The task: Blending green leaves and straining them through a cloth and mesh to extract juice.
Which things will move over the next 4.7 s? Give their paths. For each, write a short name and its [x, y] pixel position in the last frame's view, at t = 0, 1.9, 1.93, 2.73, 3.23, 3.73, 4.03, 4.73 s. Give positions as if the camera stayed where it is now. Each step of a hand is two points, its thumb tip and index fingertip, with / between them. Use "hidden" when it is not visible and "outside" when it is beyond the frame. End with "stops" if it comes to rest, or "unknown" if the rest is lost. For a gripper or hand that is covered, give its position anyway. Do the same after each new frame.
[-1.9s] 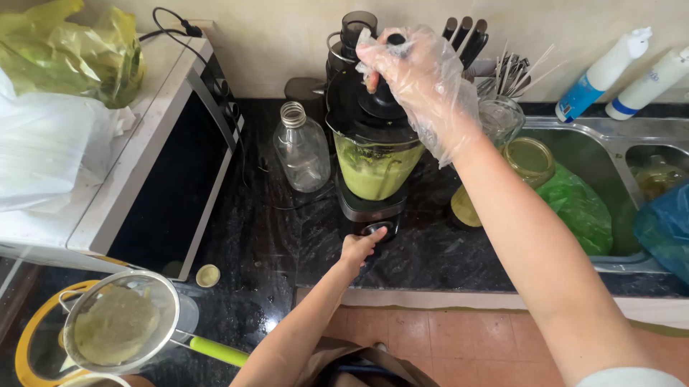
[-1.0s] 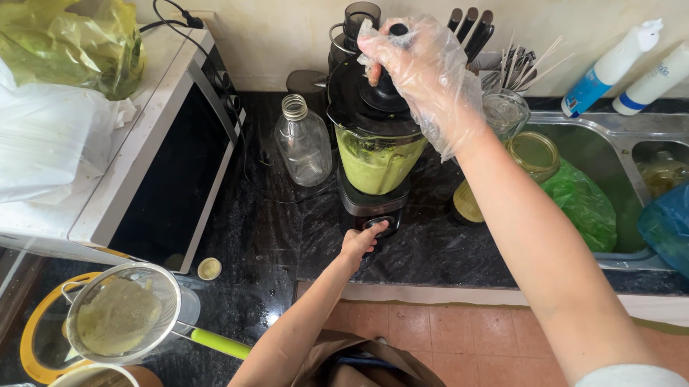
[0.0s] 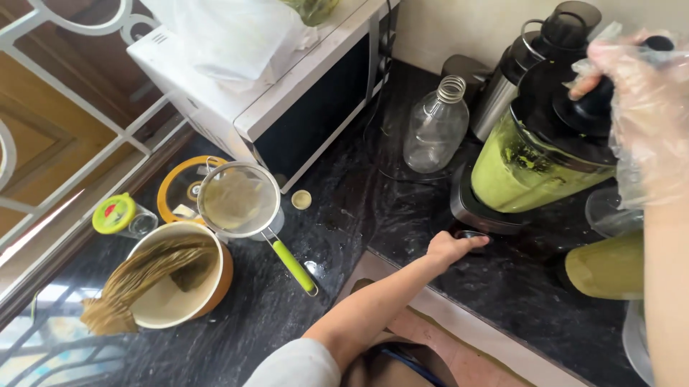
black blender tamper: [594, 99] hidden hidden outside outside hidden hidden hidden
black blender lid: [571, 113] [571, 113] [571, 113] outside outside outside outside hidden
left hand: [483, 240]/[458, 247] [446, 238]/[452, 255] [443, 233]/[448, 245] [549, 157]/[581, 115] [643, 69]/[685, 57] unknown

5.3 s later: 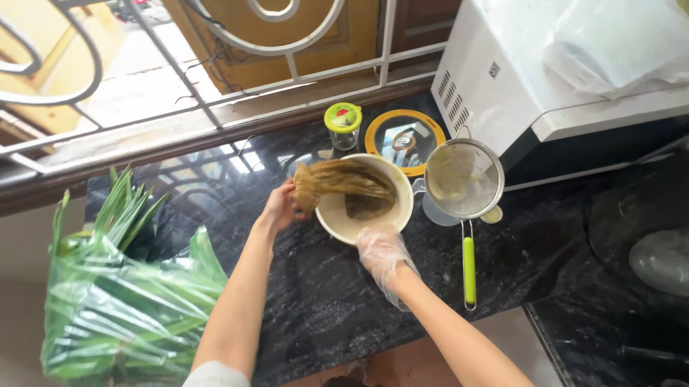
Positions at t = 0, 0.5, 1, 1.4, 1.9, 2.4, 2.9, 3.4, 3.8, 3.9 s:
orange bowl with white inside: [364, 200] [431, 316] [607, 324] [614, 314] [585, 303] stops
brown straining cloth bag: [342, 185] [428, 292] [622, 314] [627, 300] outside outside outside outside outside outside
left hand: [291, 184]/[297, 177] [371, 283]/[384, 260] [574, 284]/[579, 266] [597, 281]/[588, 261] outside outside outside outside outside outside
right hand: [367, 245]/[367, 246] outside outside [629, 376]/[637, 370] outside outside outside outside unknown

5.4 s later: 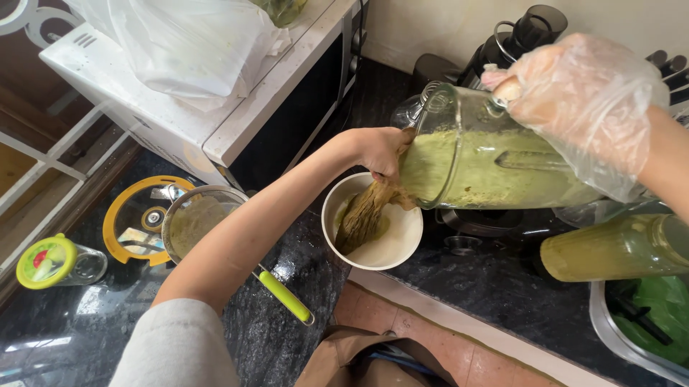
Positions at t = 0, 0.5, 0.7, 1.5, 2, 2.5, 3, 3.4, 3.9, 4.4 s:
glass blender jar: [501, 156] [479, 144] [465, 143] [562, 127] [547, 133] stops
brown straining cloth bag: [368, 206] [364, 202] [365, 203] [384, 190] [381, 184] [381, 178] [411, 192] [413, 208] [396, 162] [407, 153]
left hand: [393, 187]/[415, 144] [376, 185]/[388, 150] [370, 188]/[386, 166] [370, 190]/[383, 136] [367, 184]/[371, 136] [389, 184]/[384, 149] [428, 193]/[421, 171] [425, 215]/[415, 199] [405, 168]/[409, 158] [413, 157]/[415, 158]
right hand: [500, 84]/[526, 101] [419, 74]/[466, 97] [406, 81]/[434, 84] [643, 79]/[622, 116] [653, 130]/[644, 117] [353, 206]/[361, 187] [352, 194]/[364, 203] [381, 205]/[368, 192] [404, 210]/[388, 200] [376, 215]/[370, 198]

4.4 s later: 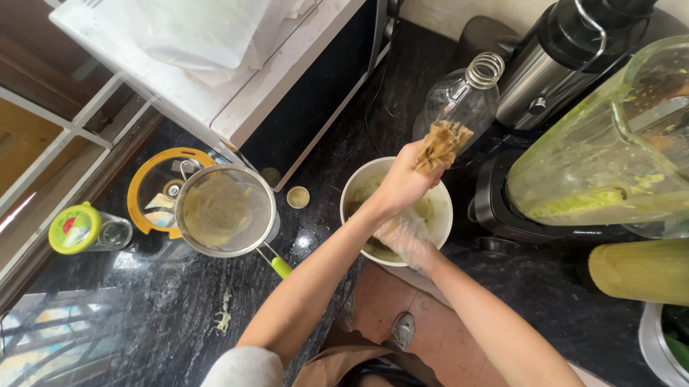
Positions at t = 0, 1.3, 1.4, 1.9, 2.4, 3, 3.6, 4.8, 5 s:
brown straining cloth bag: [437, 153] [419, 197] [435, 216] [386, 193] [387, 193] [385, 190] [409, 193] [410, 187] [411, 184]
left hand: [444, 161]/[446, 163] [431, 214]/[439, 196] [451, 228]/[458, 203] [401, 212]/[407, 190] [406, 231]/[371, 186] [390, 214]/[382, 167] [412, 203]/[405, 180] [415, 204]/[406, 174] [416, 196]/[402, 171]
right hand: [394, 216]/[388, 195] [382, 208]/[382, 193] [383, 211]/[384, 195] [386, 204]/[393, 190] [401, 203]/[408, 174] [379, 224]/[394, 167] [391, 210]/[403, 184] [388, 215]/[394, 188] [391, 212]/[393, 191]

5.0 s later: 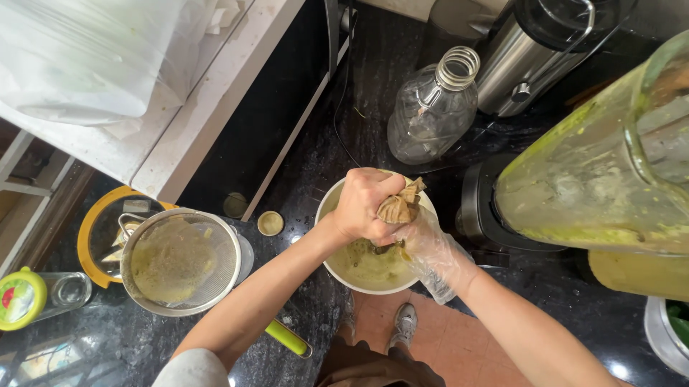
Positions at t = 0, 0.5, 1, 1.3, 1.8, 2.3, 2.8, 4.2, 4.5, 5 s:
brown straining cloth bag: [399, 206] [403, 220] [383, 237] [352, 246] [351, 258] [382, 234] [356, 273] [382, 240] [403, 253] outside
left hand: [408, 226]/[387, 198] [403, 235]/[392, 203] [383, 264]/[386, 226] [359, 245]/[341, 204] [366, 282]/[356, 264] [359, 257]/[362, 229] [375, 279]/[377, 266] [375, 275]/[386, 215] [390, 290]/[411, 212] outside
right hand: [382, 237]/[381, 212] [387, 245]/[380, 216] [385, 254]/[378, 225] [382, 256]/[377, 230] [369, 259]/[357, 220] [383, 253]/[383, 245] [375, 275]/[380, 236] [364, 269]/[381, 240] [372, 301]/[388, 249] outside

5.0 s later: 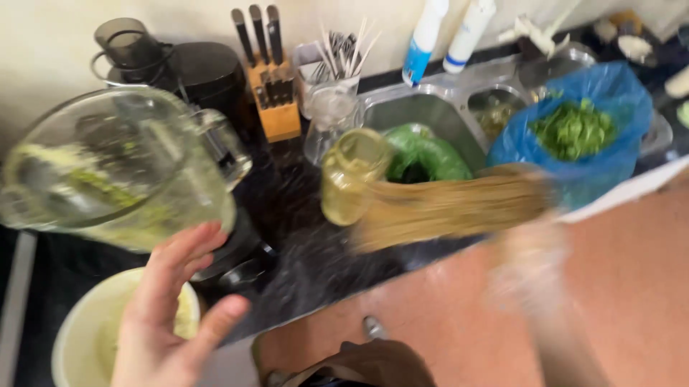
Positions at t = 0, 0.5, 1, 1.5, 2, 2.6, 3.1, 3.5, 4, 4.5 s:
orange bowl with white inside: [118, 331] [118, 331] [150, 304] [152, 295] [155, 310] [42, 338] outside outside outside outside
left hand: [241, 305]/[205, 231] outside outside outside outside outside outside outside outside outside

